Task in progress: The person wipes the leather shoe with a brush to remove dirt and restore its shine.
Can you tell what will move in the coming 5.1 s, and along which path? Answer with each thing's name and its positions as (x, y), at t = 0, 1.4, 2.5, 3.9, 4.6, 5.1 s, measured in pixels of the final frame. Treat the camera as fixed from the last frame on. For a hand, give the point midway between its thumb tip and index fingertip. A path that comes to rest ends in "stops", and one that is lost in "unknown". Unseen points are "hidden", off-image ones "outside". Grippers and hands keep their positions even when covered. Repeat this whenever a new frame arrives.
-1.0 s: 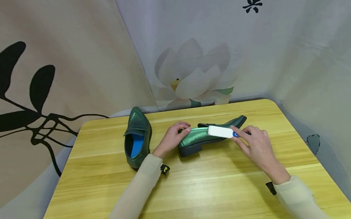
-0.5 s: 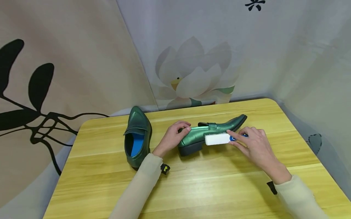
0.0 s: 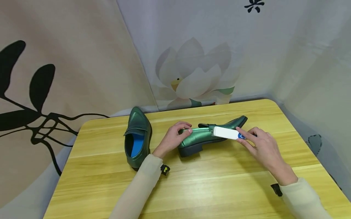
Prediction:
white brush with blue handle: (231, 134) (242, 129) (248, 119) (218, 136) (202, 147) (208, 139)
right hand: (233, 136) (246, 134) (250, 125) (222, 140) (207, 148) (212, 142)

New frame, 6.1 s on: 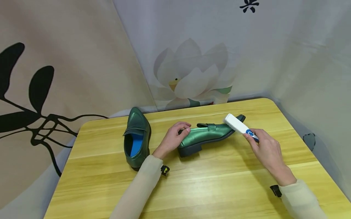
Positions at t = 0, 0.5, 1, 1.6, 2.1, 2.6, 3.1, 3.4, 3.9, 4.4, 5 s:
white brush with blue handle: (241, 127) (241, 128) (244, 125) (254, 117) (256, 116) (255, 117) (251, 118) (251, 118) (241, 126) (228, 133) (207, 127)
left hand: (188, 130) (189, 130) (189, 130) (189, 131) (189, 129) (190, 134) (189, 142) (191, 142) (193, 136) (189, 135) (187, 136)
right hand: (243, 134) (244, 134) (247, 131) (257, 122) (257, 122) (256, 122) (252, 123) (252, 124) (244, 130) (231, 138) (210, 132)

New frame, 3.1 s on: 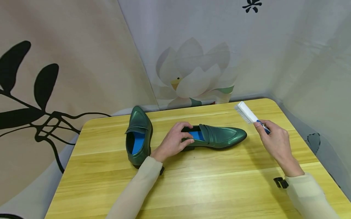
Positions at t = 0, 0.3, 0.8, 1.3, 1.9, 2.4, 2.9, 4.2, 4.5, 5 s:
green leather loafer: (212, 136) (212, 136) (212, 136) (208, 134) (206, 136) (207, 135) (207, 130) (206, 134) stops
white brush with blue handle: (252, 117) (253, 118) (242, 125) (229, 132) (208, 126) (212, 133) (219, 141) (218, 134) (217, 134) (211, 126)
left hand: (190, 141) (192, 141) (194, 135) (190, 134) stops
right hand: (253, 123) (253, 124) (245, 130) (232, 137) (211, 131) (215, 136) (222, 142) (220, 139) (220, 139) (214, 133)

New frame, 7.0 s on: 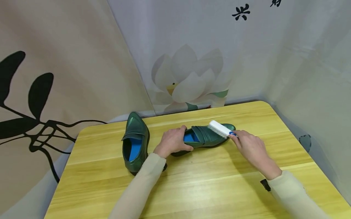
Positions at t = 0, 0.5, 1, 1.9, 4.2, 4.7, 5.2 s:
white brush with blue handle: (224, 130) (216, 130) (228, 128) (243, 120) (219, 116) (232, 120) (244, 124)
right hand: (229, 137) (224, 137) (233, 134) (246, 125) (226, 118) unknown

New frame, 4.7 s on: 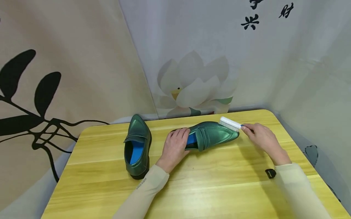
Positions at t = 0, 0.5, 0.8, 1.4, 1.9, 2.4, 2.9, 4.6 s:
green leather loafer: (207, 136) (207, 135) (207, 135) (206, 139) (206, 140) (205, 143) (204, 142) (203, 146)
white brush with blue handle: (235, 127) (248, 132) (235, 125) (235, 129) (214, 126) (206, 128) (223, 127) (200, 134)
left hand: (187, 140) (187, 140) (187, 140) (182, 136) (182, 138) (182, 139) (176, 141) (183, 139)

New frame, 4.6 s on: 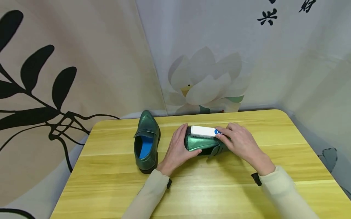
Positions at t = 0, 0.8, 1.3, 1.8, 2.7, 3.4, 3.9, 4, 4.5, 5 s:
green leather loafer: (212, 144) (214, 143) (214, 141) (213, 143) (214, 142) (218, 136) stops
white brush with blue handle: (209, 132) (225, 134) (232, 130) (240, 129) (229, 135) (216, 141) (213, 145) (216, 141) (207, 139) (212, 142)
left hand: (191, 136) (191, 135) (189, 135) (186, 146) (190, 139) stops
right hand: (215, 133) (228, 135) (236, 134) (244, 134) (234, 141) (223, 143) (218, 145) (220, 144) (212, 138) (220, 141)

